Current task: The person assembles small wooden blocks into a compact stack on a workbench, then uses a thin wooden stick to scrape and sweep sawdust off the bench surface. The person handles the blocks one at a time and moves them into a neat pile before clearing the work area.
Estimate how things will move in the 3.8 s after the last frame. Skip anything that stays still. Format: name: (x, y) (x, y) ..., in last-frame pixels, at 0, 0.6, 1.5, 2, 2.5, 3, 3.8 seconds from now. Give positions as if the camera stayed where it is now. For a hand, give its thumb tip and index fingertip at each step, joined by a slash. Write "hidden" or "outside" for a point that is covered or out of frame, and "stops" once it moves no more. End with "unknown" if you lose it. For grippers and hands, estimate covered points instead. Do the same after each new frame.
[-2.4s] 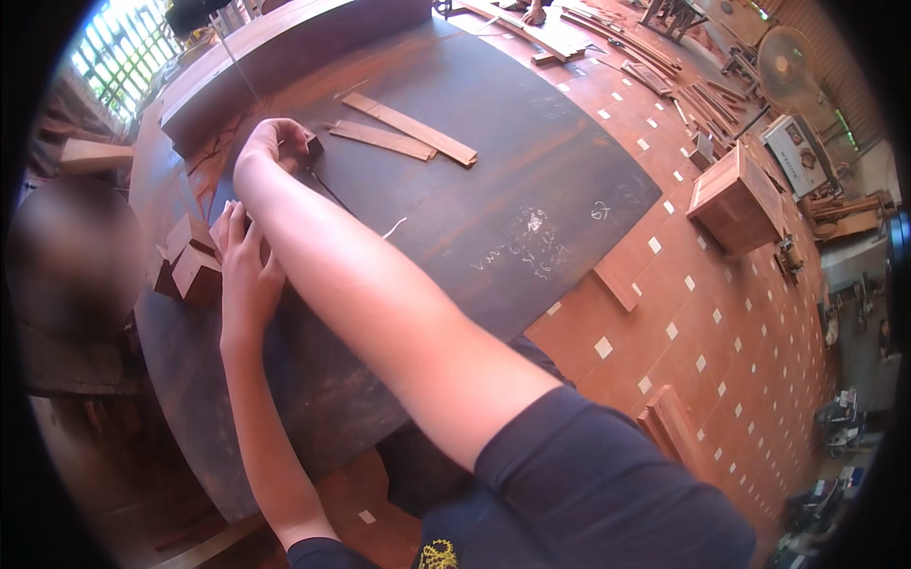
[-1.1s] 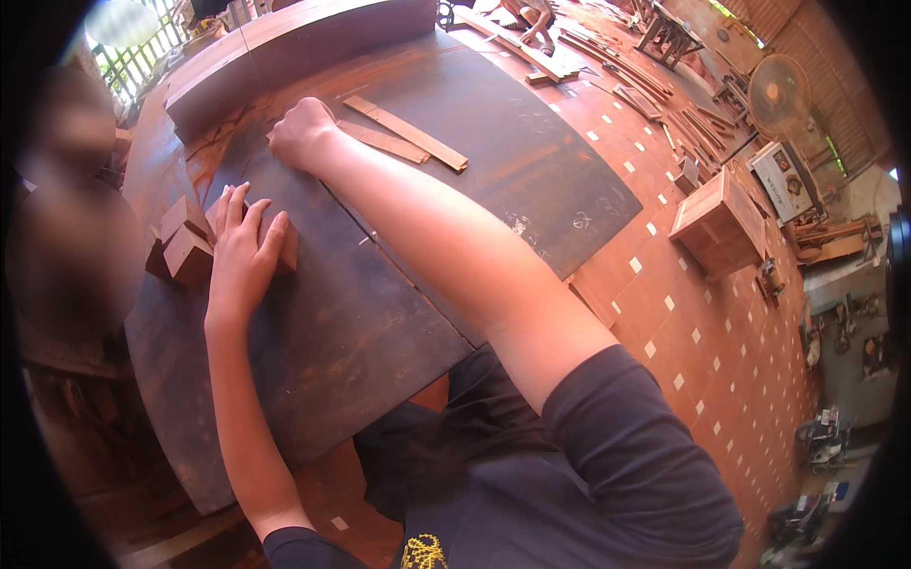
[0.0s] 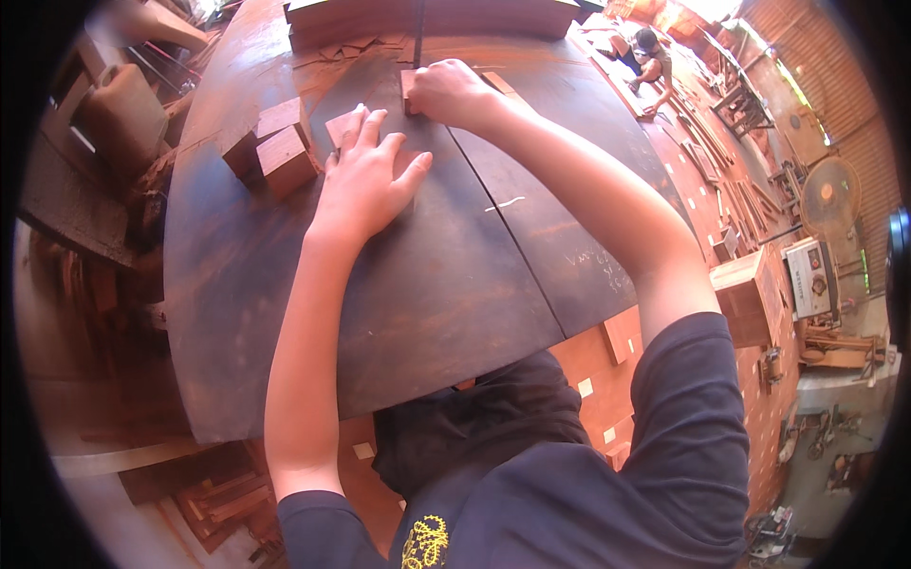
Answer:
narrow wooden block: (410, 91) (421, 88) (428, 87) (437, 102) (446, 123) (441, 130) (439, 130)
reddish wooden cube: (343, 131) (343, 131) (343, 131) (343, 131) (345, 132) (344, 132) (390, 151)
reddish wooden cube: (411, 169) (411, 169) (411, 169) (411, 169) (401, 172) (405, 156) (450, 183)
left hand: (419, 159)/(392, 139) (423, 157)/(394, 137) (429, 155)/(402, 136) (426, 155)/(400, 136) (409, 208)/(393, 150) (401, 176)/(376, 126) (426, 215)/(378, 116)
right hand: (420, 105)/(424, 104) (444, 100)/(452, 98) (444, 107)/(458, 94) (448, 126)/(466, 110) (440, 150)/(467, 136) (441, 163)/(444, 109) (467, 157)/(441, 110)

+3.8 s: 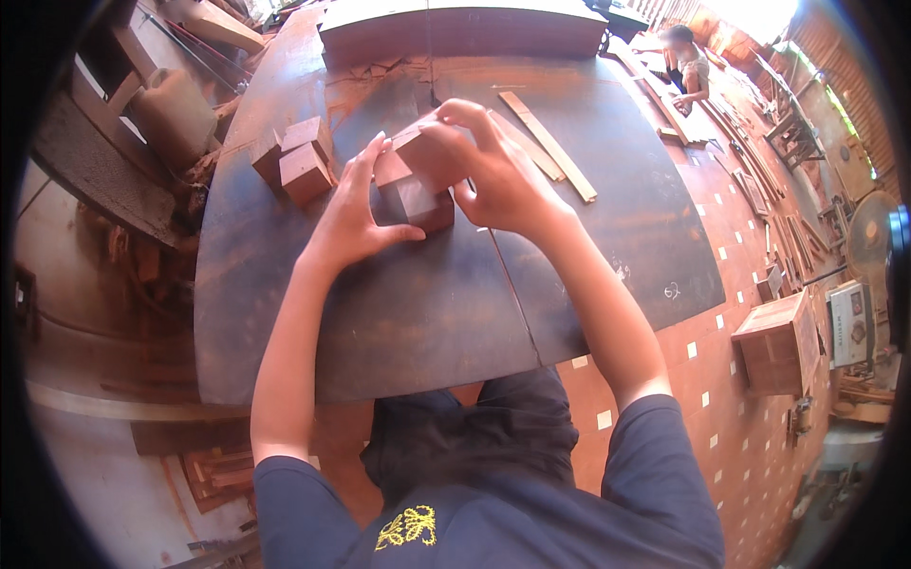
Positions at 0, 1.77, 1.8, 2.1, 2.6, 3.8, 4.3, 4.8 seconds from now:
narrow wooden block: (431, 154) (427, 161) (427, 161) (422, 155) (426, 155) (459, 137) (466, 130) (466, 136)
reddish wooden cube: (391, 171) (385, 188) (385, 189) (383, 185) (385, 185) (415, 161) stops
left hand: (424, 232)/(383, 138) (422, 215)/(378, 163) (415, 214)/(375, 163) (408, 204)/(371, 159) (411, 207)/(375, 163) (424, 194)/(387, 139) (449, 204)/(392, 137) (437, 200)/(399, 149)
right hand: (463, 179)/(429, 135) (423, 179)/(445, 137) (422, 183)/(444, 134) (418, 192)/(437, 123) (426, 185)/(433, 141) (454, 154)/(460, 141) (462, 148)/(467, 133) (460, 154)/(470, 130)

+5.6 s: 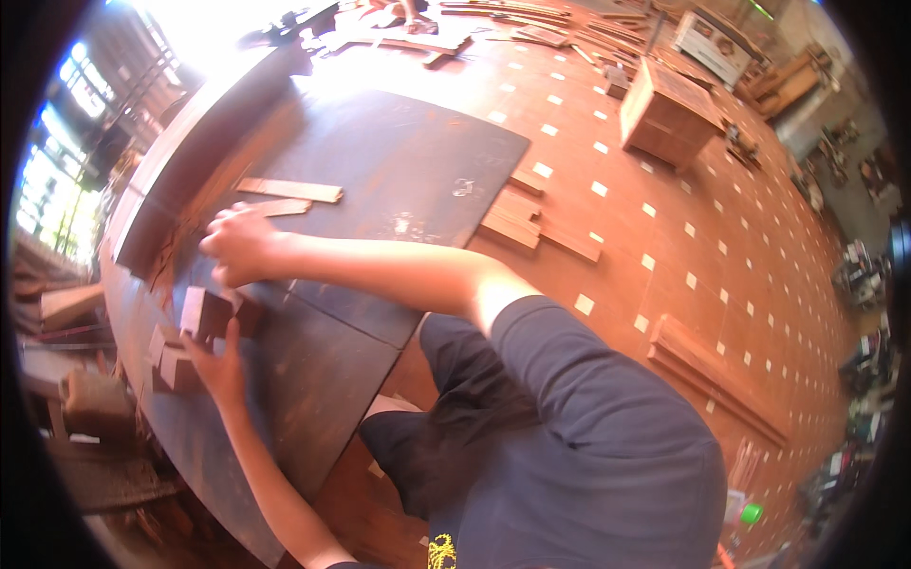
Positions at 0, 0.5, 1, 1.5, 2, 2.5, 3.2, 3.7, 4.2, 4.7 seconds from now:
narrow wooden block: hidden hidden hidden (264, 264) (259, 269) (245, 262) (236, 283) hidden hidden hidden
reddish wooden cube: (205, 313) (201, 307) (196, 301) (216, 301) (216, 304) (218, 300) (214, 303) (216, 289) stops
left hand: (229, 321)/(191, 312) (210, 285)/(181, 276) (232, 307)/(190, 299) (246, 307)/(209, 307) (245, 310)/(207, 309) (251, 312)/(203, 307) (248, 313)/(195, 298) (248, 315)/(190, 301) (250, 313)/(195, 297) (247, 314)/(208, 294)
right hand: (225, 274)/(222, 257) (404, 326)/(394, 317) (324, 283)/(324, 270) (229, 260)/(254, 243) (228, 255)/(250, 248) (262, 270)/(238, 248) (232, 320)/(207, 275) (231, 289)/(204, 266) (229, 294)/(207, 273) (225, 287)/(204, 261)

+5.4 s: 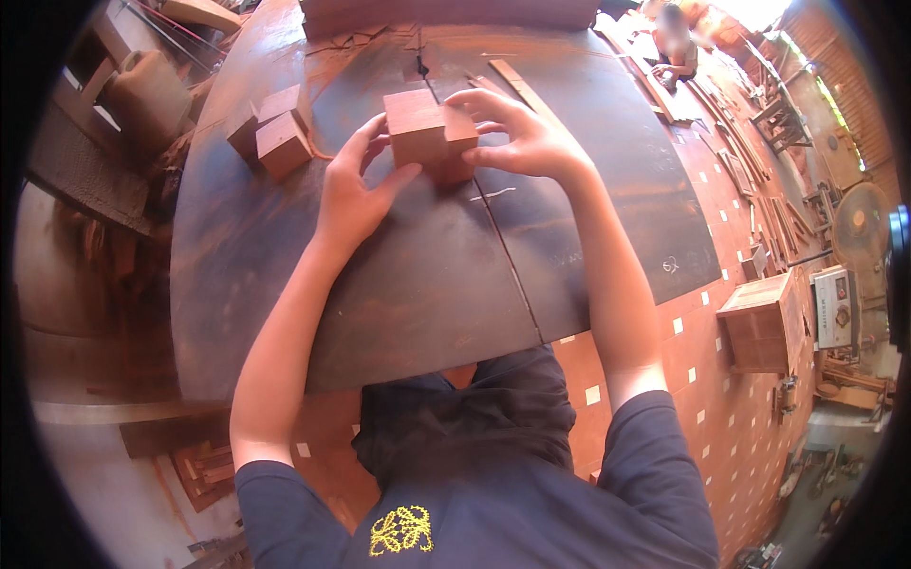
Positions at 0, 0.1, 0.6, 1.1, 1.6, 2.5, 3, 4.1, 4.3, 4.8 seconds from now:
wooden block with dark spot: (283, 145) (283, 145) (279, 141) (346, 169) (367, 166) (371, 158) (372, 154) (371, 149) (368, 149) (351, 149)
left hand: (415, 167)/(389, 116) (414, 169)/(388, 116) (294, 139)/(263, 112) (354, 175)/(330, 135) (384, 178)/(361, 126) (404, 183)/(376, 111) (406, 176)/(377, 107) (392, 177)/(374, 104) (381, 177)/(366, 104) (369, 179)/(350, 98)

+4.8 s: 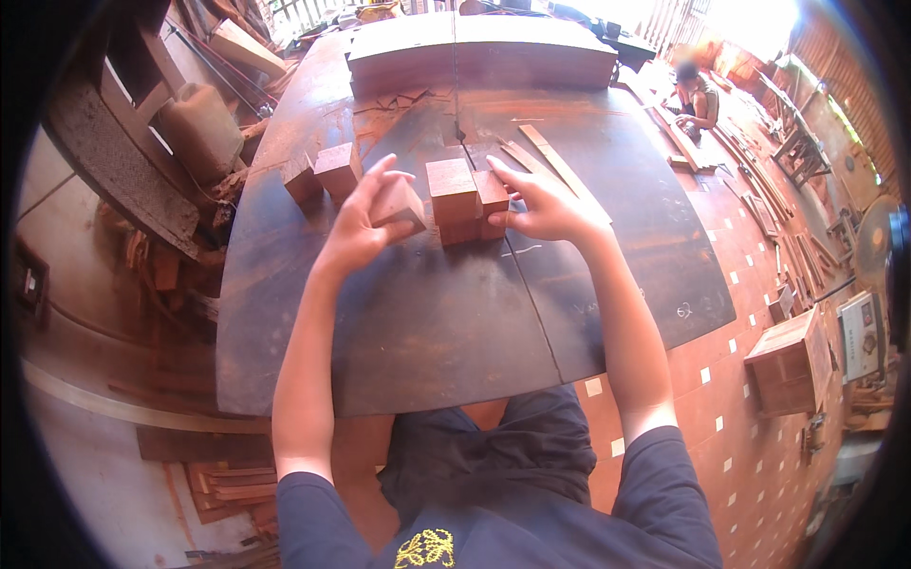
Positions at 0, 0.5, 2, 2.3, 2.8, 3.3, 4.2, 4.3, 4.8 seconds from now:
wooden block with dark spot: (397, 206) (412, 214) (425, 217) (433, 216) (432, 247) stops
chunky wooden block: (339, 169) (339, 169) (339, 169) (339, 169) (339, 169) (343, 168) (362, 170) (381, 170) (413, 196)
left hand: (412, 234)/(396, 160) (431, 241)/(406, 167) (450, 233)/(423, 175) (463, 233)/(437, 173) (376, 197)/(338, 146) (363, 184)/(346, 145) (370, 176)/(349, 140) (387, 178)/(368, 138) (426, 209)/(415, 164)

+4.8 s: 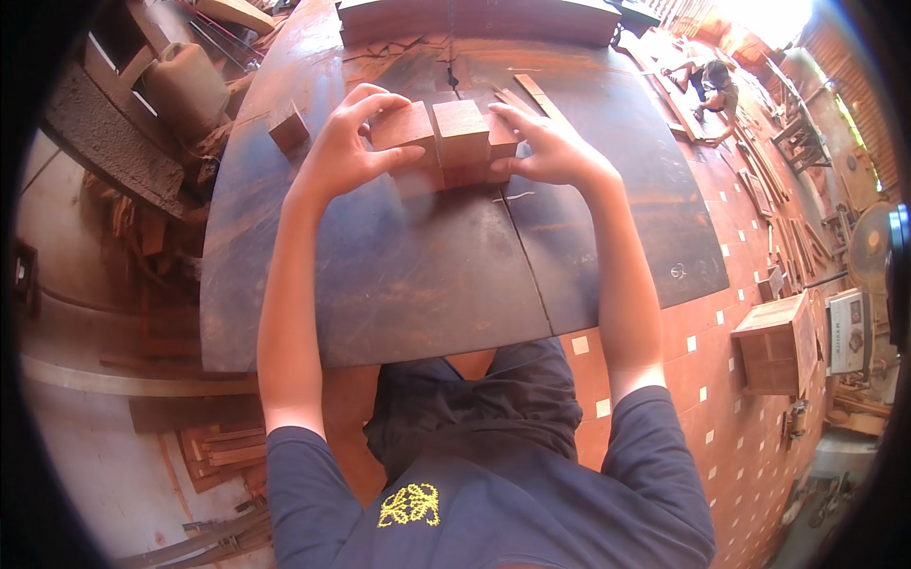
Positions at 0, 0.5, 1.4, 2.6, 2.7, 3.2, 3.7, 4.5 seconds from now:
dark narrow wooden block: (289, 129) (289, 129) (289, 129) (290, 126) (284, 124) (366, 141) (371, 170) (367, 152)
left hand: (416, 151)/(405, 105) (428, 153)/(415, 105) (429, 163)/(414, 105) (304, 132)/(279, 108) (296, 135)/(271, 108) (365, 158)/(361, 115) (359, 192)/(372, 147) (363, 167)/(374, 123)

